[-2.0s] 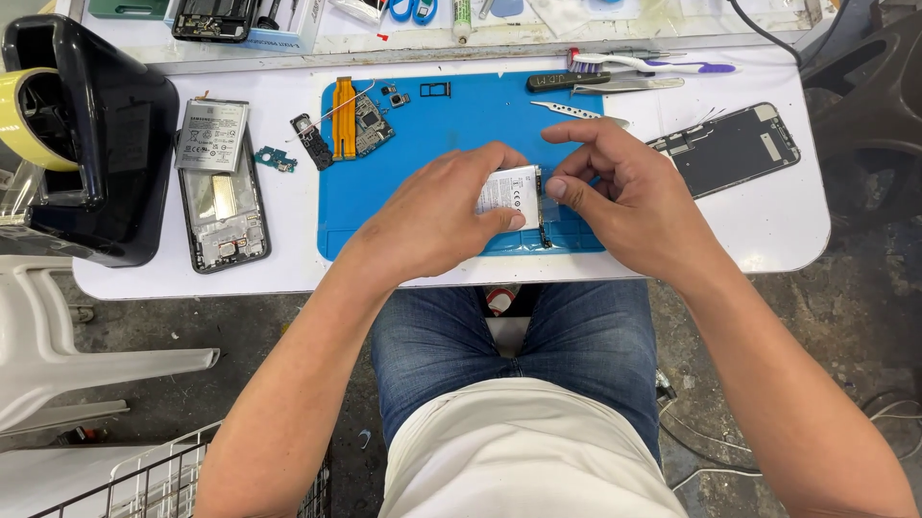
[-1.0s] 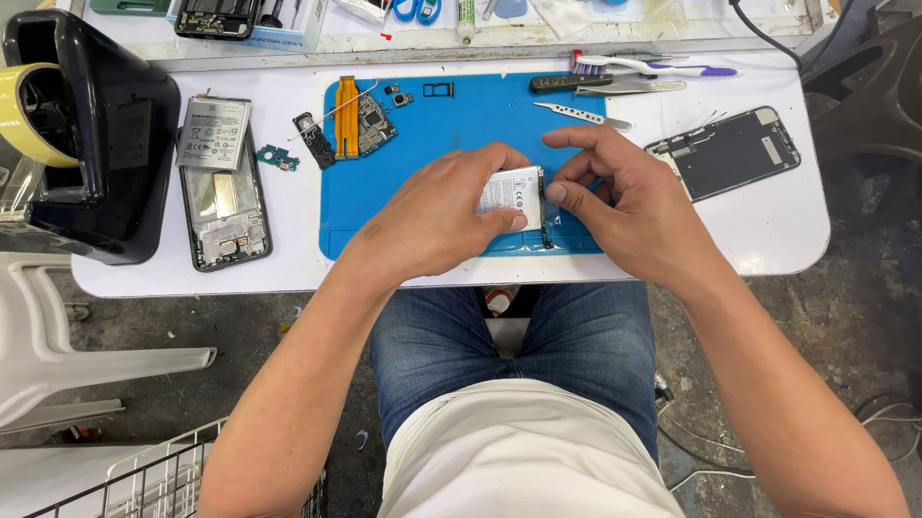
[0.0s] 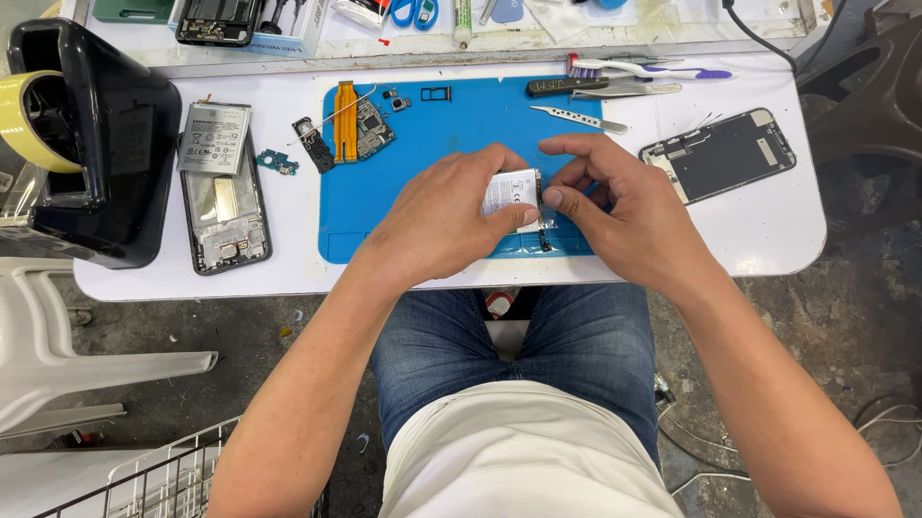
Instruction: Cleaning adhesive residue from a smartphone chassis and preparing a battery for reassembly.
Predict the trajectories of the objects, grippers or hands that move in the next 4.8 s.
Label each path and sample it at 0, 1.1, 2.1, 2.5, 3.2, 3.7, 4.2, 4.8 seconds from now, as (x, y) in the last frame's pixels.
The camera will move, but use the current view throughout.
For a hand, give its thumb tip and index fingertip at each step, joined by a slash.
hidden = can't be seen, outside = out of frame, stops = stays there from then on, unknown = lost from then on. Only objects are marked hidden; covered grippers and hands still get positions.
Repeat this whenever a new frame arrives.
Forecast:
white phone battery with green label: (511, 200) (520, 226) (509, 275) (513, 275) (520, 268) (502, 186) stops
left hand: (533, 212)/(525, 174) (533, 218)/(528, 213) (545, 275)/(541, 264) (546, 280)/(519, 203) (538, 273)/(535, 268) (522, 190)/(511, 156) (336, 214)/(328, 196) outside/(10, 202)
right hand: (553, 192)/(541, 150) (584, 233)/(579, 225) (583, 280)/(576, 281) (585, 278)/(564, 269) (567, 279)/(572, 268) (589, 206)/(594, 161) (603, 204)/(595, 180) (586, 216)/(585, 195)

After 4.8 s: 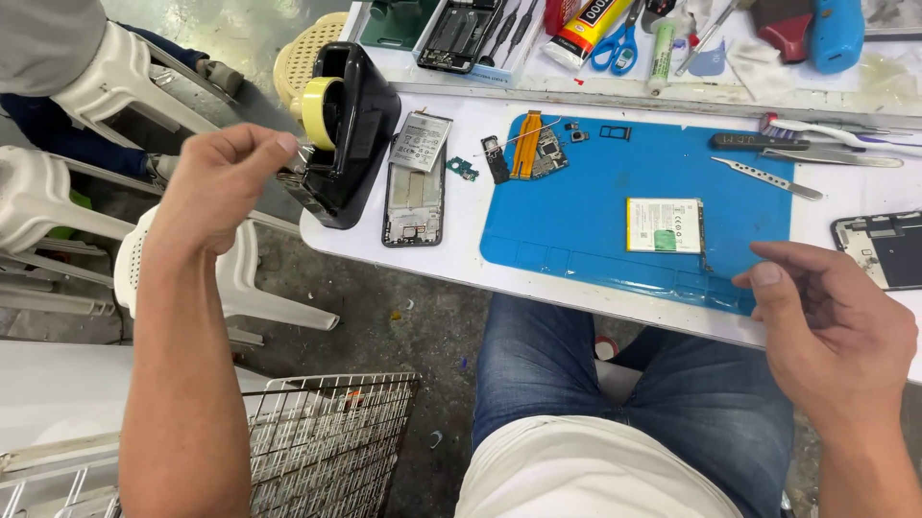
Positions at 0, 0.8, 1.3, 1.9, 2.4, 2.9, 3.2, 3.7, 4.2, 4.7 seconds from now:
white phone battery with green label: (664, 226) (664, 226) (664, 226) (664, 226) (687, 218) (704, 240) stops
piece of clear tape: hidden (286, 191) (291, 186) (600, 331) (786, 282) (766, 260) (758, 250) stops
left hand: (291, 141)/(297, 160) (273, 179)/(243, 173) (278, 193)/(248, 191) (580, 333)/(542, 315) (708, 235)/(703, 178) (742, 235)/(760, 228) (741, 226)/(759, 226) (751, 222)/(761, 228) (753, 226)/(759, 229) (758, 228)/(756, 233)
right hand: (764, 269)/(764, 249) (752, 277)/(760, 250) (757, 269)/(761, 249) (637, 343)/(603, 287) (814, 279)/(817, 271) (789, 253)/(819, 201) (780, 246)/(808, 191) stops

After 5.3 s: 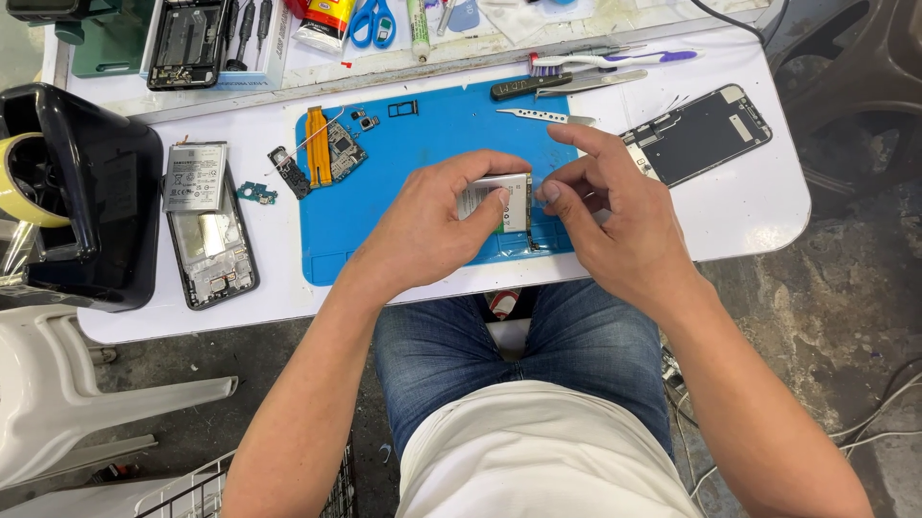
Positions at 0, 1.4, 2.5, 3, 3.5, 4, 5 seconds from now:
white phone battery with green label: (500, 201) (499, 204) (500, 205) (506, 219) (517, 257) (522, 289) (514, 337)
left hand: (503, 194)/(529, 173) (513, 182)/(530, 171) (530, 190)/(532, 178) (523, 198)/(538, 188) (533, 260)/(548, 229) (524, 300)/(509, 284) (532, 348)/(515, 329)
right hand: (554, 188)/(554, 134) (546, 182)/(542, 182) (544, 188)/(545, 142) (536, 210)/(544, 204) (555, 244)/(552, 251) (564, 287)/(580, 276) (573, 335)/(552, 320)

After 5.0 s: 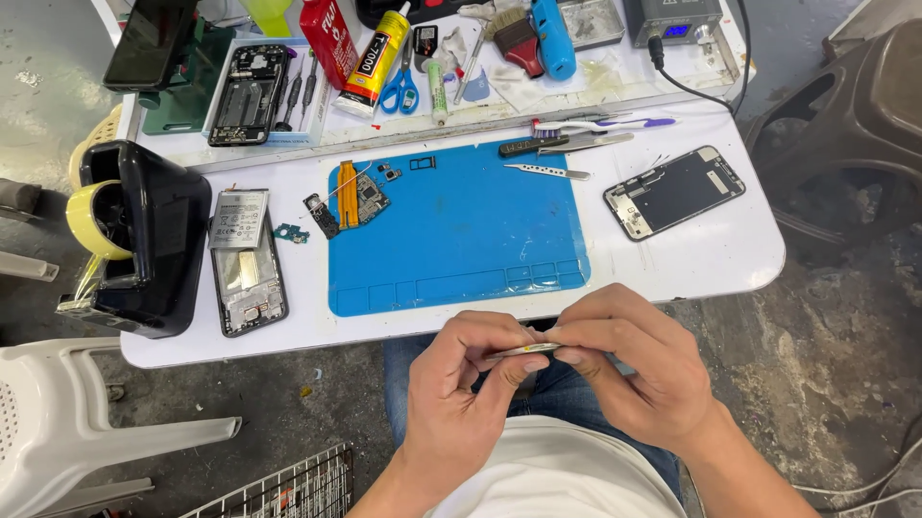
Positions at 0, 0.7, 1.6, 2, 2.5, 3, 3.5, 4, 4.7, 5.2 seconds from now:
white phone battery with green label: (519, 353) (542, 364) (540, 367) (537, 369) (537, 369) (528, 360) (531, 363) (521, 362) (521, 347) (521, 357)
left hand: (535, 360)/(520, 344) (537, 367)/(547, 353) (538, 349)/(542, 336) (540, 352)/(544, 336) (534, 362)/(532, 340) (516, 355)/(518, 343) (516, 368)/(521, 355) (524, 371)/(517, 334) (509, 340)/(518, 312) (510, 351)/(520, 325)
right hand: (570, 347)/(552, 334) (566, 376)/(566, 361) (574, 359)/(570, 343) (578, 337)/(569, 332) (564, 356)/(562, 340) (556, 360)/(556, 349) (540, 367)/(535, 359) (552, 360)/(549, 352) (549, 318)/(542, 310) (556, 334)/(549, 335)

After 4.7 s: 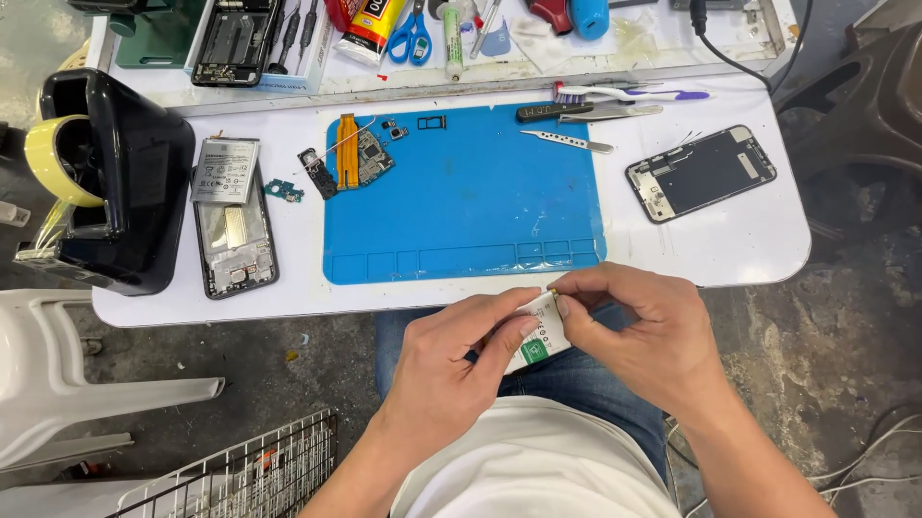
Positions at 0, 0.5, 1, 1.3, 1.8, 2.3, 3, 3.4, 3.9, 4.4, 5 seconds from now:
white phone battery with green label: (534, 332) (533, 343) (524, 337) (533, 337) (534, 349) (575, 328) (568, 355) (560, 354) (560, 355) (545, 349) (526, 352)
left hand: (526, 325)/(535, 295) (525, 337)/(537, 309) (514, 329)/(526, 298) (523, 338)/(536, 303) (526, 345)/(538, 314) (539, 333)/(542, 336) (532, 347)/(542, 326) (532, 345)/(541, 330) (539, 345)/(551, 329) (532, 333)/(537, 334) (511, 343)/(518, 329)
right hand: (565, 302)/(558, 294) (570, 320)/(561, 321) (563, 331)/(555, 307) (559, 336)/(548, 324) (565, 336)/(555, 337) (581, 315)/(571, 294) (564, 355)/(550, 312) (559, 354)/(550, 317) (565, 325)/(558, 321) (570, 321)/(566, 320) (559, 335)/(554, 336)

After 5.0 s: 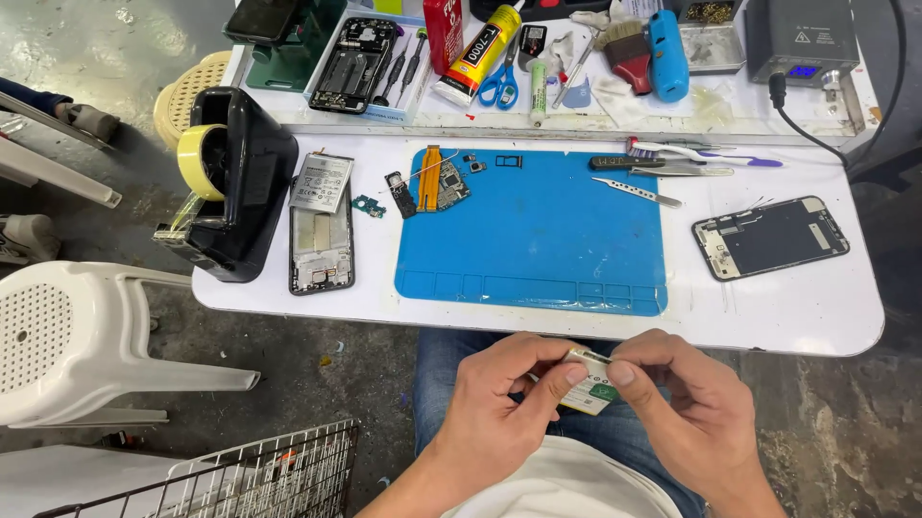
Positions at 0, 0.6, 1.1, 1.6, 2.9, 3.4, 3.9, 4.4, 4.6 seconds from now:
white phone battery with green label: (586, 383) (564, 350) (380, 93) (364, 28) (496, 237) (516, 227) (519, 232) (550, 259) (555, 259)
black phone chassis: (354, 66) (354, 66) (354, 66) (354, 66) (354, 66) (354, 66) (354, 66) (354, 66) (365, 43)
metal tweezers: (683, 170) (683, 170) (683, 170) (683, 170) (664, 169) (678, 182) (622, 235) (588, 216) (588, 216)
left hand: (577, 371)/(581, 360) (586, 371)/(540, 283) (406, 111)/(377, 69) (379, 49)/outside (499, 267)/(500, 231) (525, 252)/(522, 225) (540, 251)/(516, 210) (386, 81)/(327, 54) (382, 80)/(337, 73)
right hand: (620, 372)/(613, 372) (589, 356)/(591, 344) (596, 283)/(590, 268) (592, 274)/(585, 269) (682, 168)/(689, 169) (673, 191)/(680, 174) (618, 240)/(621, 231) (573, 256)/(572, 226) (579, 260)/(577, 228)

